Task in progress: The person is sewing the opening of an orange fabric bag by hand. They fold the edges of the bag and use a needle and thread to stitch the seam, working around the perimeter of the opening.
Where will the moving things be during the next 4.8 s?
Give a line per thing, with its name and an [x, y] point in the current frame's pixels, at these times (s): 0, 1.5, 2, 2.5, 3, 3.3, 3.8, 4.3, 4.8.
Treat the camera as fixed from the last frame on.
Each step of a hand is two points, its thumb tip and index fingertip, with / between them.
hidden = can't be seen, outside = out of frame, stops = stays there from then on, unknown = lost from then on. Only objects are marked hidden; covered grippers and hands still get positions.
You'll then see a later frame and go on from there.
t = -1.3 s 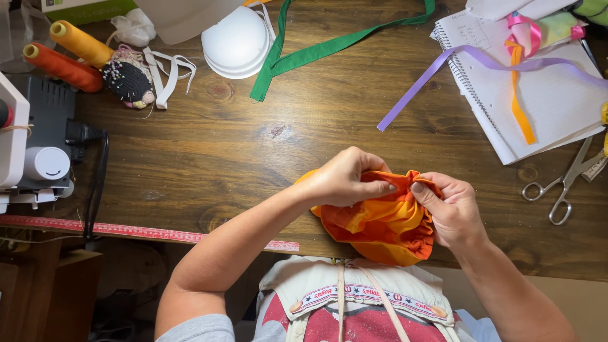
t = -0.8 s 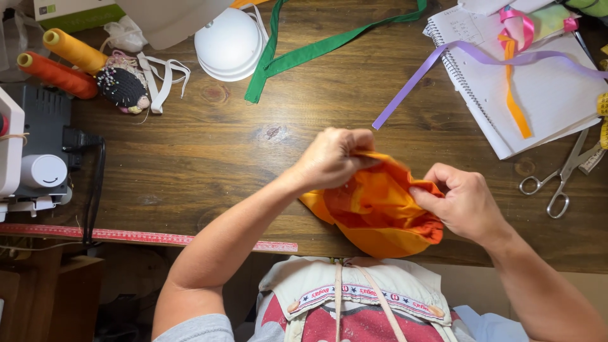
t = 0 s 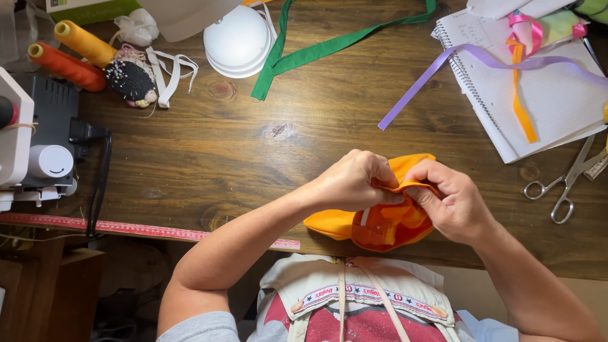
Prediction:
left hand: [400, 199]/[393, 196] [359, 183]/[359, 182] [407, 212]/[405, 204] [413, 234]/[408, 191] [393, 204]/[392, 206] [397, 195]/[393, 196] [383, 193]/[379, 187] [375, 202]/[372, 196] [389, 220]/[385, 215]
right hand: [404, 186]/[402, 187] [439, 192]/[446, 205] [421, 210]/[435, 216] [418, 222]/[415, 214] [418, 206]/[421, 205] [404, 202]/[416, 200] [409, 223]/[416, 200] [414, 218]/[399, 200] [400, 219]/[395, 219]

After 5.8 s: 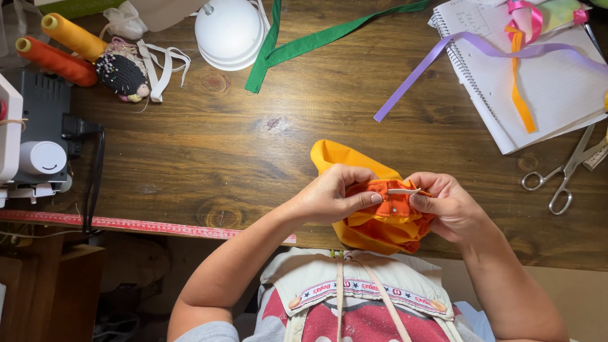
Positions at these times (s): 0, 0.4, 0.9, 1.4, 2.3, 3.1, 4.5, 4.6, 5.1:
orange fabric bag: [372, 203] [374, 200] [372, 206] [373, 204] [376, 204] [382, 199] [405, 193] [405, 191] [397, 195]
left hand: [378, 198]/[380, 193] [393, 209]/[406, 182] [392, 208]/[396, 186] [385, 208]/[390, 209] [389, 214]/[389, 189] [389, 202]/[382, 206] [383, 202]/[376, 210] [375, 202]/[369, 209] [383, 212]/[375, 219]
right hand: [407, 196]/[401, 195] [410, 193]/[405, 193] [415, 196]/[411, 199] [412, 197]/[407, 201] [411, 199]/[406, 205] [408, 202]/[407, 200] [422, 213]/[413, 204] [426, 208]/[421, 202] [416, 211]/[412, 214]

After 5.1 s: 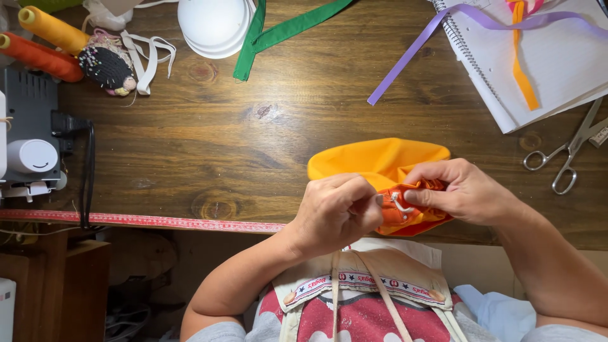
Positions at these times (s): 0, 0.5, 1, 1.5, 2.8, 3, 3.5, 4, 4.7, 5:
orange fabric bag: [386, 181] [355, 187] [344, 187] [342, 187] [335, 184] [335, 183] [334, 183] [325, 185] [333, 186] [338, 185]
metal safety pin: hidden [398, 213] [401, 202] [402, 193] [398, 186] [400, 186] [397, 184] [390, 192] [411, 199] [412, 186]
left hand: [369, 199]/[361, 207] [383, 199]/[378, 184] [384, 193]/[380, 182] [374, 199]/[395, 187] [391, 193]/[393, 187] [390, 191]/[393, 190] [387, 190]/[393, 183] [382, 195]/[384, 202] [390, 195]/[396, 203] [392, 189]/[394, 195]
right hand: [407, 196]/[404, 200] [388, 197]/[386, 190] [394, 190]/[391, 184] [421, 186]/[414, 190] [400, 190]/[401, 187] [401, 193]/[405, 185] [401, 191]/[403, 188] [388, 209]/[392, 194] [391, 211]/[401, 201] [390, 197]/[397, 186]

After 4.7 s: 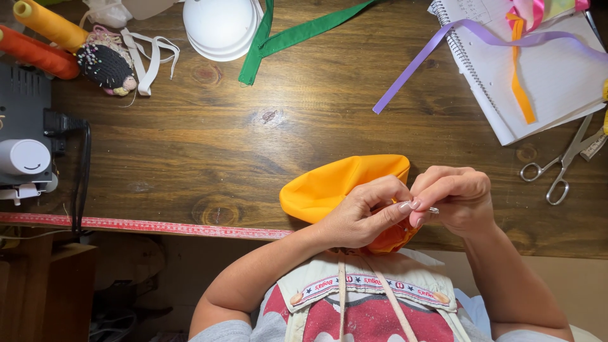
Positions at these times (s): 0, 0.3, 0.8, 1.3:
orange fabric bag: [351, 195] [353, 193] [359, 189] [362, 184]
metal safety pin: [429, 210] [430, 196] hidden hidden
left hand: [410, 205]/[415, 213] [409, 199]/[410, 205] [410, 192]/[409, 200] [388, 184]/[391, 189]
right hand: [409, 222]/[419, 211] [408, 207]/[414, 197] [416, 186]/[410, 183] [440, 184]/[435, 175]

